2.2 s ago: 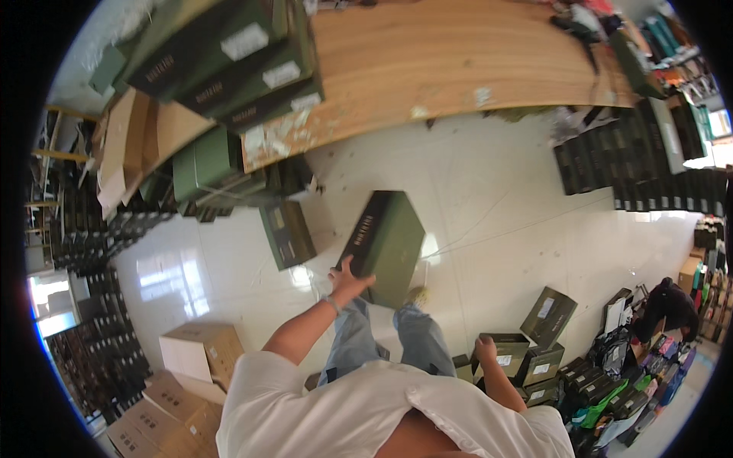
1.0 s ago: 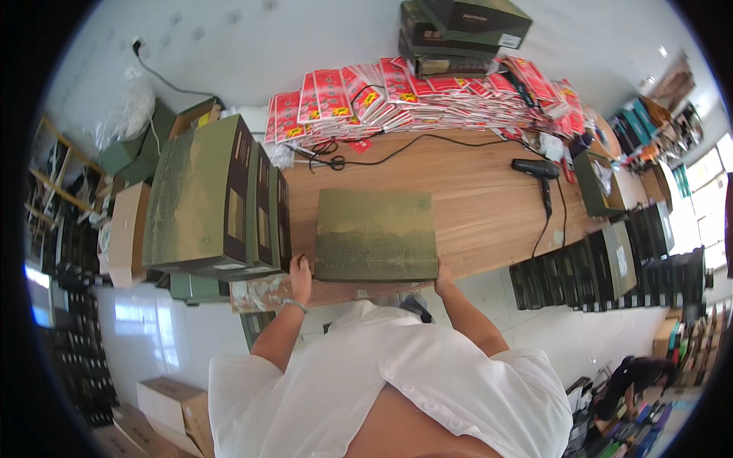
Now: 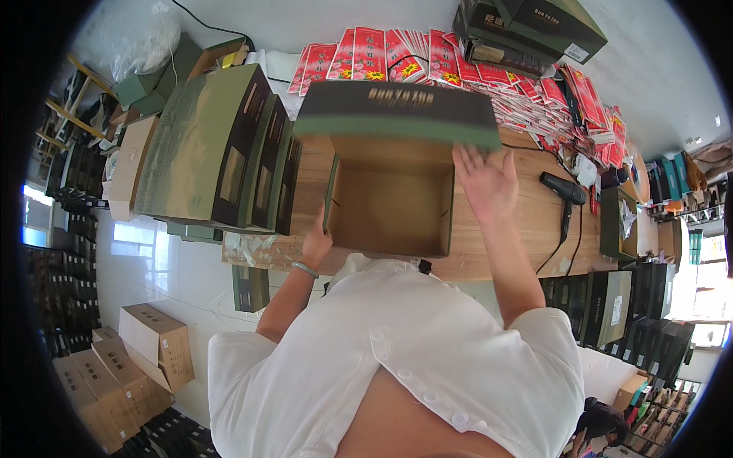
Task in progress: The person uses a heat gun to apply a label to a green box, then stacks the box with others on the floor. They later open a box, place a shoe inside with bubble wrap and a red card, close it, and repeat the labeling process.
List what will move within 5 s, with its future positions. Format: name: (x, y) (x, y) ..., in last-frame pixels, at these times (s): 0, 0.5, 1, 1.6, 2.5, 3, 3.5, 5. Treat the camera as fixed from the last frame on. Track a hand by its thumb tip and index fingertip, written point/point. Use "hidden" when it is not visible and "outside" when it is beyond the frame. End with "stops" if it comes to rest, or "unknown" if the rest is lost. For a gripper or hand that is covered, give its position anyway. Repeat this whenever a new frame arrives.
green shoe box: (392, 189) (377, 198) (360, 186) (378, 185) (371, 186) stops
worn green shoe box with shipping label: (609, 307) (609, 307) (609, 307) (600, 309) (602, 300) (554, 232) (511, 233) (526, 191)
left hand: (331, 229)/(323, 206) (313, 241)/(306, 228) (299, 235)/(294, 222) (428, 260)/(427, 236) (478, 271)/(478, 252) (492, 194)/(502, 202) (439, 178)/(444, 175) (478, 174)/(485, 180)
right hand: (501, 154)/(478, 142) (381, 172)/(392, 155) (487, 231)/(493, 226) (591, 343)/(582, 347) (588, 320)/(580, 312) (572, 303)/(598, 281) (570, 247)/(548, 236) (583, 186)/(569, 188)

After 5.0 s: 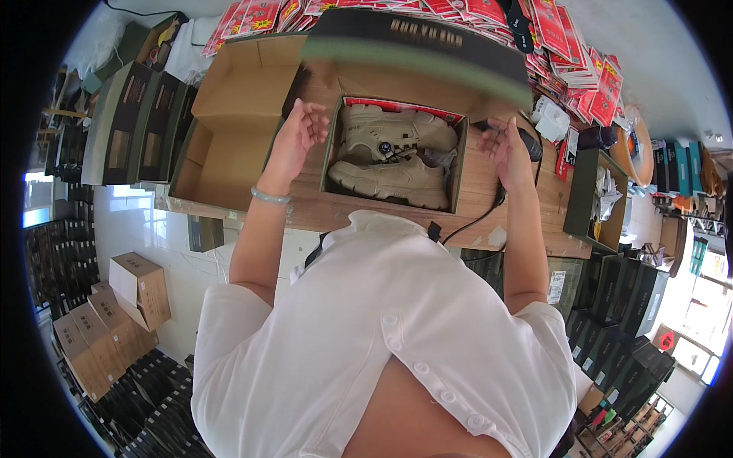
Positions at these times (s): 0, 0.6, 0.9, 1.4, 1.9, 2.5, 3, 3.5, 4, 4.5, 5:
worn green shoe box with shipping label: (401, 126) (404, 110) stops
tan boot: (389, 181) (390, 182) (403, 158) (491, 139) (383, 148) (395, 172) stops
white patterned tissue paper: (441, 159) (441, 159) (441, 159) (411, 190) (237, 229) (187, 309) (176, 215) (201, 95) (231, 93) (189, 117) (196, 128)
left hand: (301, 109)/(322, 115) (335, 178)/(332, 172) (341, 182)/(336, 175) (405, 184)/(395, 183) (148, 269)/(148, 257) (160, 288)/(160, 264) (153, 187)/(161, 186) (155, 79)/(177, 70) (216, 132)/(229, 120) (183, 107)/(199, 100) (186, 146)/(198, 145)
right hand: (506, 124)/(485, 125) (405, 164)/(418, 162) (446, 139)/(436, 142) (502, 149)/(489, 140) (421, 135)/(430, 133) (274, 261)/(254, 231) (241, 157)/(252, 166) (239, 36)/(237, 40) (314, 68)/(309, 71) (233, 132)/(244, 123) (264, 145)/(272, 144)

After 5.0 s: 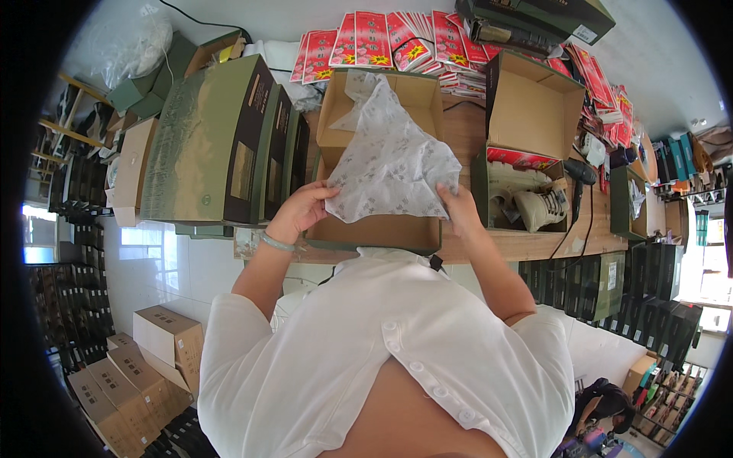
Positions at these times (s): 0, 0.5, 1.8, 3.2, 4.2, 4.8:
white patterned tissue paper: (389, 160) (361, 14) (378, 171) (377, 170) (376, 174) (405, 175)
left hand: (332, 182)/(340, 181) outside/(273, 4) (332, 248)/(331, 238) (354, 197)/(334, 177) (358, 231)/(356, 186) (351, 242)/(349, 217)
right hand: (437, 185)/(434, 184) outside/(466, 8) (410, 252)/(408, 220) (402, 210)/(420, 188) (400, 248)/(407, 201) (462, 204)/(495, 182)

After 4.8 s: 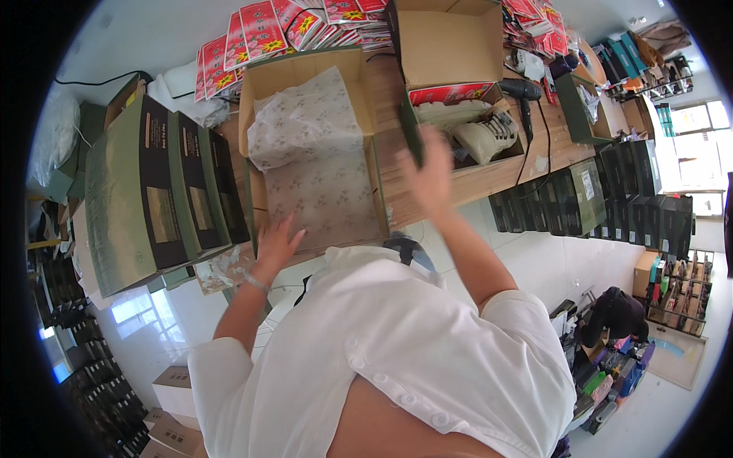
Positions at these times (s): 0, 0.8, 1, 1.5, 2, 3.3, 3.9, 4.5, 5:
tan boot: (486, 137) (495, 131) (421, 144) (325, 167) (325, 171) (320, 164) stops
tan boot: (447, 117) (447, 117) (447, 117) (447, 117) (447, 117) (452, 123) (454, 113) (341, 204) (355, 204)
left hand: (302, 237)/(291, 213) (332, 241)/(318, 225) (302, 207)/(290, 188) (293, 200)/(310, 195) (297, 201)/(309, 188) (309, 209)/(309, 201) (327, 222)/(329, 216) (277, 244)/(272, 235) (315, 224)/(307, 217)
right hand: (398, 161)/(427, 126) (534, 163)/(543, 116) (509, 118)/(492, 93) (385, 135)/(371, 146) (373, 141)/(366, 157) (456, 125)/(465, 132) (455, 112)/(456, 114) (367, 182)/(339, 162) (350, 199)/(337, 179)

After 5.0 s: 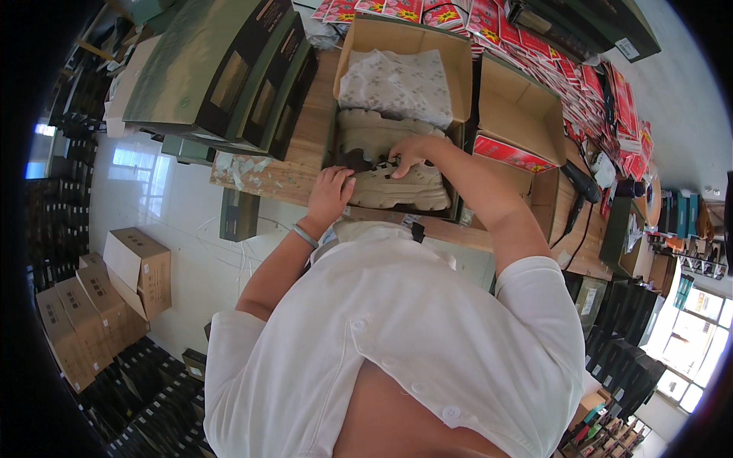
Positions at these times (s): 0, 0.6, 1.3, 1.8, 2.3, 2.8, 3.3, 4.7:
small white printed card: (485, 190) (485, 190) (484, 200) (453, 164) (448, 176) (449, 180) (447, 160) hidden
left hand: (353, 183)/(350, 172) (370, 183)/(374, 169) (391, 196)/(398, 183) (398, 195)/(404, 183) (397, 196)/(404, 183) (395, 193)/(401, 181) (401, 191)/(408, 180) (434, 149)/(448, 136)
right hand: (395, 181)/(392, 159) (421, 161)/(420, 147) (488, 198)/(493, 191) (449, 172)/(457, 172) (448, 179)/(462, 175) (443, 190)/(462, 175) (448, 180)/(452, 183) (437, 165)/(439, 166)

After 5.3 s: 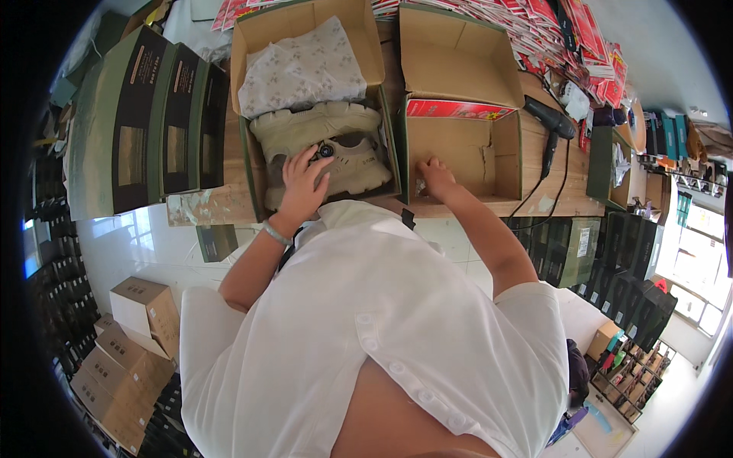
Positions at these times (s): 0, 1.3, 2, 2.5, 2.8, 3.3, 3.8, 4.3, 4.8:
white patterned tissue paper: (301, 72) (301, 72) (301, 72) (313, 73) (317, 70) (328, 163) (323, 166) (324, 152) (324, 147)
red printed card packet: (459, 110) (460, 114) (317, 151) stops
left hand: (325, 176)/(330, 159) (276, 199)/(270, 182) (260, 204)/(239, 189) (258, 185)/(244, 170) (265, 175)/(258, 161) (260, 144)/(280, 154) (269, 197)/(259, 183) (305, 216)/(294, 207) (296, 213)/(276, 191)
right hand: (423, 181)/(424, 173) (460, 111)/(469, 112) (296, 147)/(286, 117) (346, 50)/(358, 55) (356, 32)/(353, 35) (397, 193)/(389, 193) (401, 190)/(392, 183) (358, 215)/(369, 196) (362, 211)/(376, 197)

